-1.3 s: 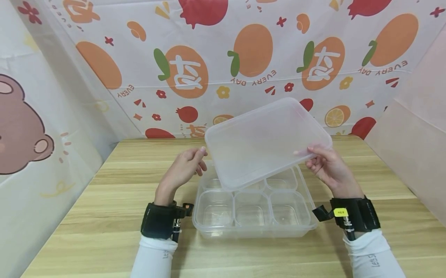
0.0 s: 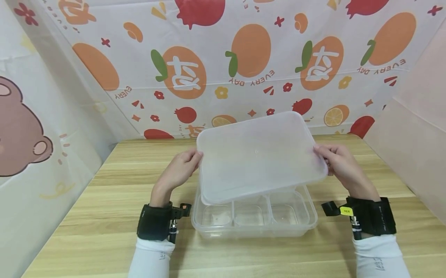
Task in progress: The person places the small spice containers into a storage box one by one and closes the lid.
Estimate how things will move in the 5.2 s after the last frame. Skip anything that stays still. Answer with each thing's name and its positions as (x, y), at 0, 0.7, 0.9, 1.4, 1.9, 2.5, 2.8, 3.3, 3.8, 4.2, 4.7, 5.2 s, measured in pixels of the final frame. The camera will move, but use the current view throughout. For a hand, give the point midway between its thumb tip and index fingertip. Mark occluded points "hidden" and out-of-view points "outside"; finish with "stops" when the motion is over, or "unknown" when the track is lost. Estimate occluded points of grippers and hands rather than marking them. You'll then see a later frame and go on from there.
translucent plastic lid: (259, 157) (258, 166) (258, 168) (257, 174) (256, 178) (256, 183) (255, 185) (254, 190) stops
left hand: (189, 159) (192, 160) (192, 161) (192, 163) (192, 168) (192, 172) (190, 176) (188, 181) (187, 184) stops
right hand: (299, 150) (301, 161) (302, 162) (302, 172) (301, 179) (300, 183) (299, 186) (299, 190) (299, 193) stops

